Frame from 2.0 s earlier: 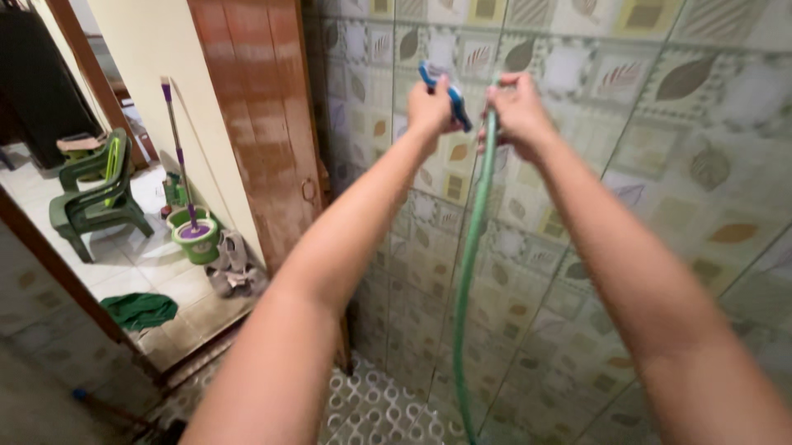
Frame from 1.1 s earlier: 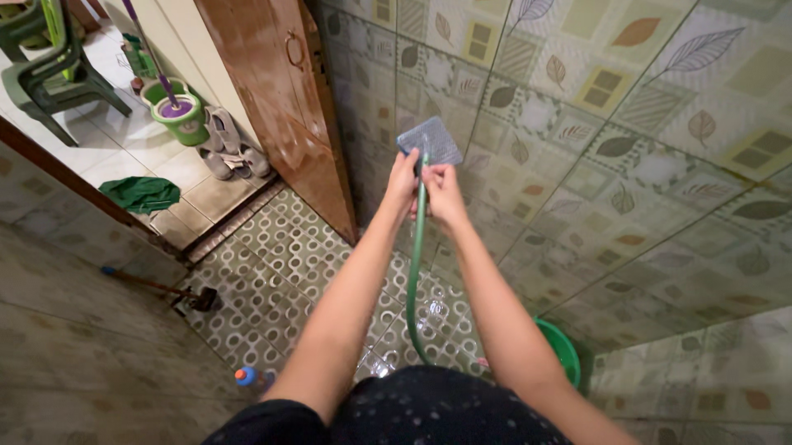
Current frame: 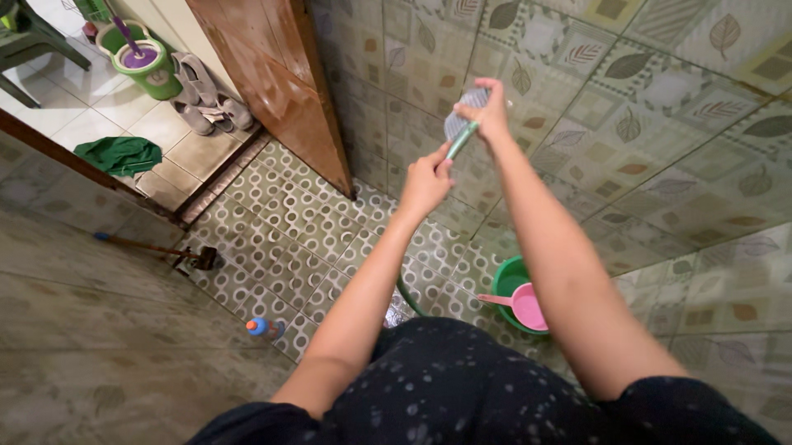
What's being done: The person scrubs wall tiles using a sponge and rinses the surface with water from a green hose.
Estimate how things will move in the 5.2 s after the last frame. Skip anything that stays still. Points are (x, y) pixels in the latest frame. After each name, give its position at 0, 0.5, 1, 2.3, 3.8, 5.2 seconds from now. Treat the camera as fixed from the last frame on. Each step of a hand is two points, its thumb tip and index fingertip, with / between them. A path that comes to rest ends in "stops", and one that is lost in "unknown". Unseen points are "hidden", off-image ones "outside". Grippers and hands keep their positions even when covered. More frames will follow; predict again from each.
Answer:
blue and grey scrubbing sponge: (468, 112) (474, 105) (478, 123) outside (720, 377) outside
green hose: (406, 294) (410, 297) (411, 297) (580, 362) (577, 296) hidden
left hand: (448, 161)/(450, 141) (452, 166)/(453, 146) (452, 168)/(453, 149) (612, 282)/(630, 271) (647, 233)/(672, 227) outside
right hand: (457, 107)/(478, 83) (471, 102)/(474, 87) (469, 97)/(479, 99) (765, 399)/outside (692, 364)/(748, 366) (548, 6)/outside

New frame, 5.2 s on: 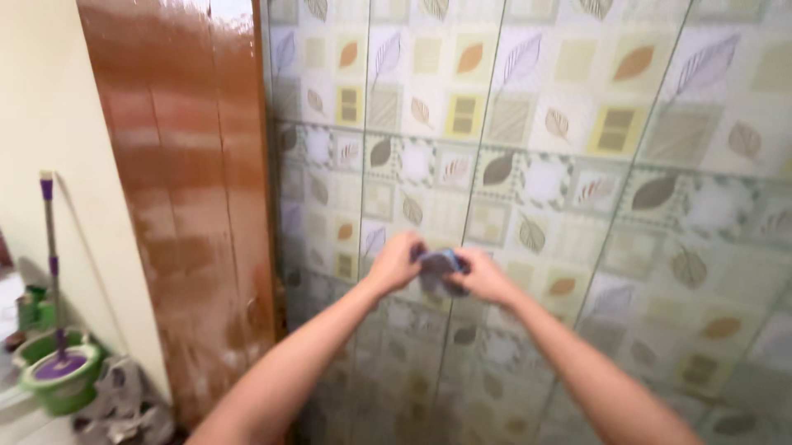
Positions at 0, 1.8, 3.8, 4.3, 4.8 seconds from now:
blue and grey scrubbing sponge: (439, 268) outside hidden hidden hidden
left hand: (422, 263)/(421, 254) outside outside outside outside
right hand: (446, 278)/(442, 265) outside unknown

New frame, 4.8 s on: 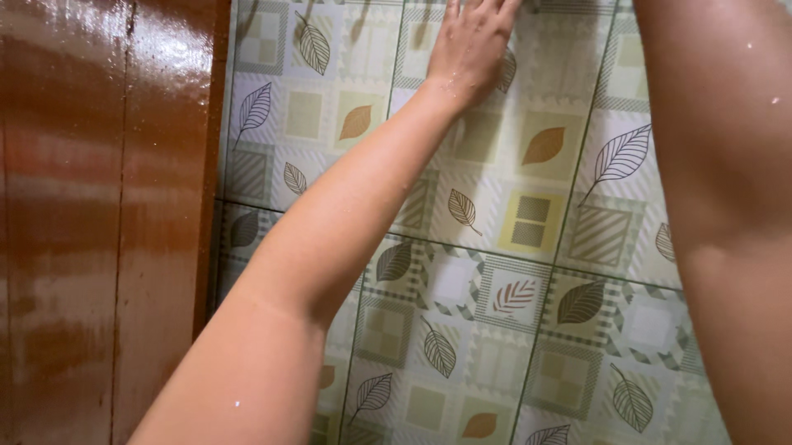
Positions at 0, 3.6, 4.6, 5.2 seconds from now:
blue and grey scrubbing sponge: hidden hidden (438, 6) (509, 12)
left hand: (487, 38)/outside (417, 69)/(437, 11) (408, 66)/(413, 8) (436, 76)/(438, 14)

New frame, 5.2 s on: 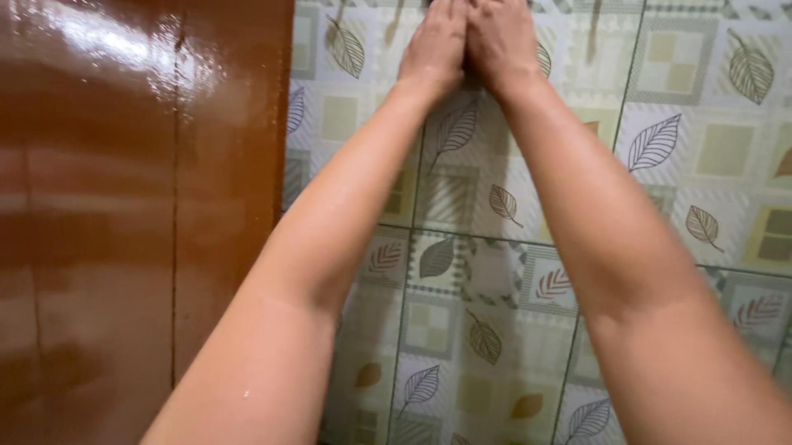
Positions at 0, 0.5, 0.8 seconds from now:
blue and grey scrubbing sponge: outside (598, 4) (581, 16)
left hand: (457, 58)/outside (613, 42)/(632, 4) (601, 43)/(613, 11)
right hand: (471, 25)/(472, 19) (647, 37)/(635, 34) (615, 55)/(611, 43)

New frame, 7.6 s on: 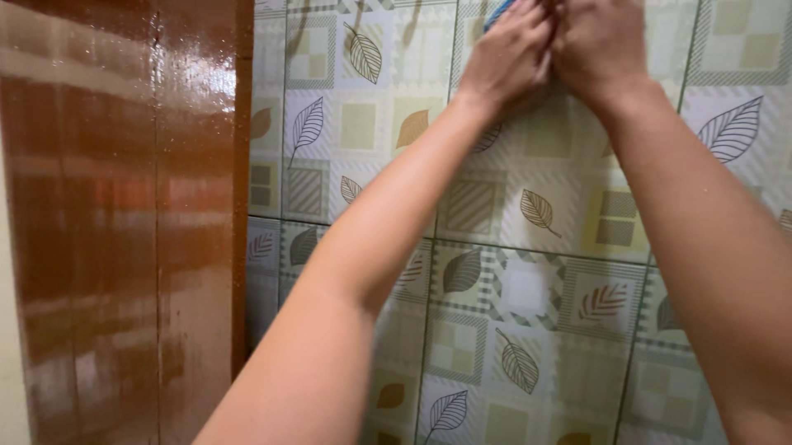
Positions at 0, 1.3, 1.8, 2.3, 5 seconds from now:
left hand: (548, 43)/(553, 10) (516, 31)/outside (524, 29)/outside (526, 41)/outside (423, 245)/(409, 200)

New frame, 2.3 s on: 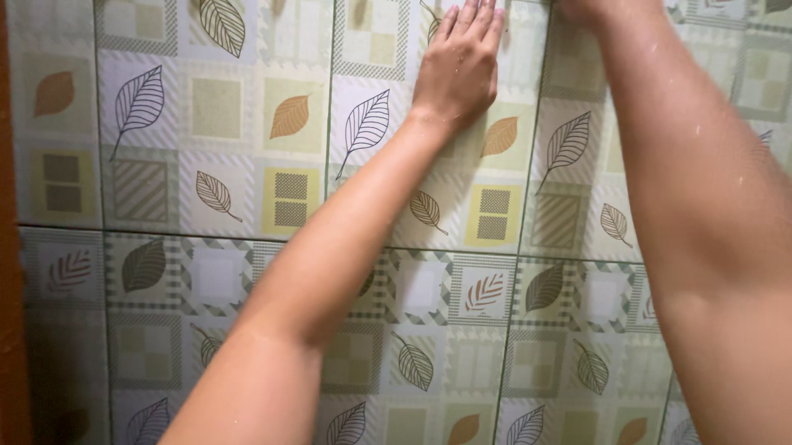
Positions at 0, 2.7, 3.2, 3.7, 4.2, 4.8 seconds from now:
blue and grey scrubbing sponge: hidden hidden (498, 213) (452, 233) (381, 253) (280, 281)
left hand: (488, 53)/(495, 7) (372, 265)/(359, 214) (339, 302)/(334, 256) (337, 317)/(330, 266) (319, 331)/(313, 281) (207, 392)/(200, 335)

